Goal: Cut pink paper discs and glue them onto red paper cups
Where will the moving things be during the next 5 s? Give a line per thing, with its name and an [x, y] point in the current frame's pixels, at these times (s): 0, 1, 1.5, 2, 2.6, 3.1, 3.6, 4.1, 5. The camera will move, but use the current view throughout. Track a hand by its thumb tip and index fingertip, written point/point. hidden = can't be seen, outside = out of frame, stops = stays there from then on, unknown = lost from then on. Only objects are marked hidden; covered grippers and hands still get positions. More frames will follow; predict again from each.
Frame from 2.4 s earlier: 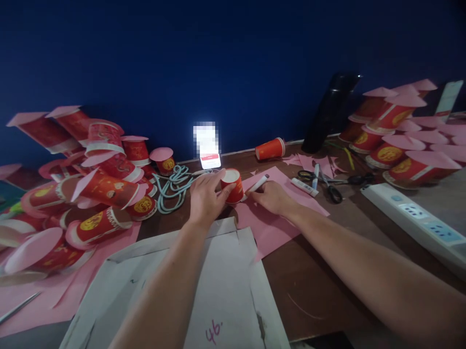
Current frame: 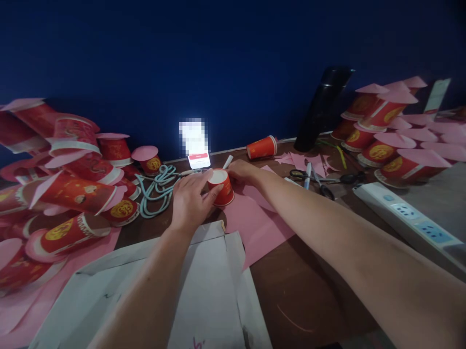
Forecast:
red paper cup: [221, 188] [221, 187] [222, 186] [222, 187] [222, 188] [193, 173] [196, 174] [221, 183] [230, 191]
white marker pen: [227, 163] [198, 169] [208, 158] [220, 145] [266, 182] [263, 187] [261, 191] [267, 186] [268, 185]
left hand: [221, 187]/[214, 172] [219, 187]/[214, 172] [219, 187]/[214, 173] [220, 187]/[215, 172] [220, 187]/[213, 173] [191, 177]/[168, 162] [195, 178]/[176, 163] [217, 184]/[205, 168] [230, 192]/[219, 174]
right hand: [222, 177]/[229, 177] [205, 181]/[206, 182] unknown

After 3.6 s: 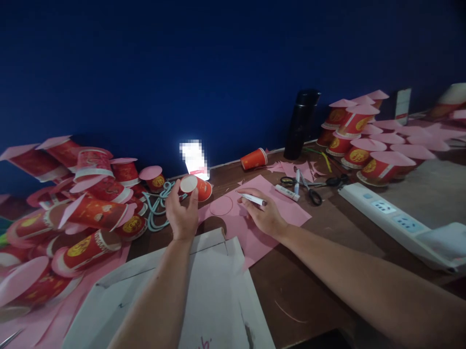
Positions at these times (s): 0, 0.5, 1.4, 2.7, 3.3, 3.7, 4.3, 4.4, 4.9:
red paper cup: [197, 188] [218, 194] [227, 201] [228, 201] [225, 199] stops
white marker pen: [253, 199] [258, 194] [258, 193] [257, 194] [256, 194] [257, 195] [256, 194] [258, 193] [237, 219]
left hand: [195, 191]/[179, 180] [215, 195]/[204, 182] [226, 201]/[216, 187] stops
right hand: [245, 199]/[239, 192] [249, 192]/[244, 185] [249, 192]/[244, 185] [247, 193]/[244, 187] [248, 193]/[244, 187] [248, 193]/[243, 188] [247, 194]/[242, 189] [246, 194]/[242, 195] [228, 222]/[222, 217]

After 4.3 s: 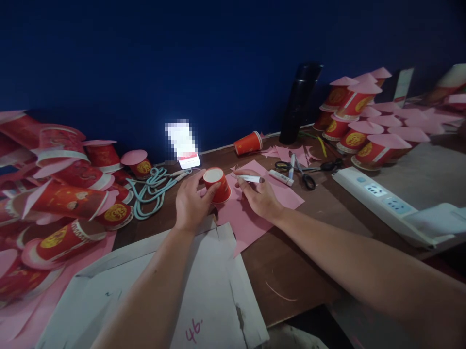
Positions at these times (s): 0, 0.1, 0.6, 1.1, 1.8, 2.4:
white marker pen: [250, 178] [251, 177] [229, 204] [223, 209] [232, 206] [246, 184]
right hand: [240, 178]/[235, 173] [239, 179]/[235, 179] [220, 208]/[213, 203] [215, 209]/[212, 206] [223, 209]/[220, 207] [238, 191]/[242, 200]

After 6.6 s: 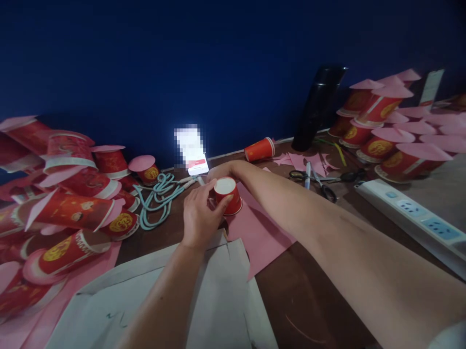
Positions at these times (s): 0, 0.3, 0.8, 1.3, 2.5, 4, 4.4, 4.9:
red paper cup: [229, 196] [229, 197] [200, 182] [217, 171] [231, 162] stops
white marker pen: [201, 181] [249, 143] [264, 188] [263, 185] [256, 195] [274, 170] [251, 170] [251, 170]
left hand: [230, 196]/[218, 182] [229, 196]/[218, 182] [198, 187]/[174, 174] [220, 173]/[207, 160] [202, 189]/[205, 186] [208, 197]/[209, 191] stops
right hand: [209, 190]/[210, 189] [239, 148]/[236, 151] [254, 187]/[250, 173] [254, 188]/[253, 171] [248, 197]/[245, 179] [265, 180]/[275, 159] [265, 181]/[277, 158] [318, 184]/[323, 187]

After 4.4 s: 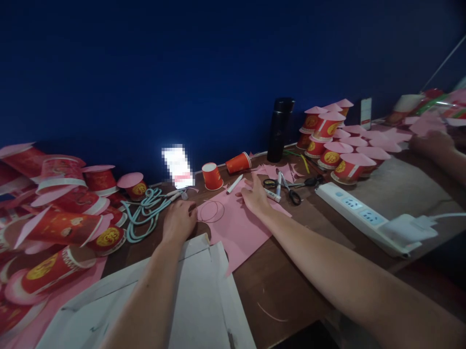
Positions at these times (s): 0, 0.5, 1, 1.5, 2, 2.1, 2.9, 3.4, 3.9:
pink paper sheet: [238, 221] [238, 221] [238, 221] [242, 217] [239, 217] [238, 209] [26, 223] [124, 195] [139, 193]
black-handled scissors: [286, 189] [284, 185] [293, 188] [275, 175] [276, 184] [281, 182] [248, 191] [223, 210] [217, 217]
left hand: [194, 209]/[195, 204] [194, 208]/[194, 203] [194, 208]/[195, 203] [220, 203]/[212, 201] [224, 200]/[219, 203] [222, 199]/[217, 202] [149, 206]/[143, 199] [167, 199]/[180, 190] [174, 199]/[182, 188]
right hand: [242, 189]/[251, 169] [284, 189]/[289, 191] [299, 197]/[295, 186] [270, 189]/[273, 172] [268, 192]/[274, 177] [272, 190]/[280, 174] [250, 194]/[244, 185] [218, 216]/[219, 211] [212, 224]/[216, 225]

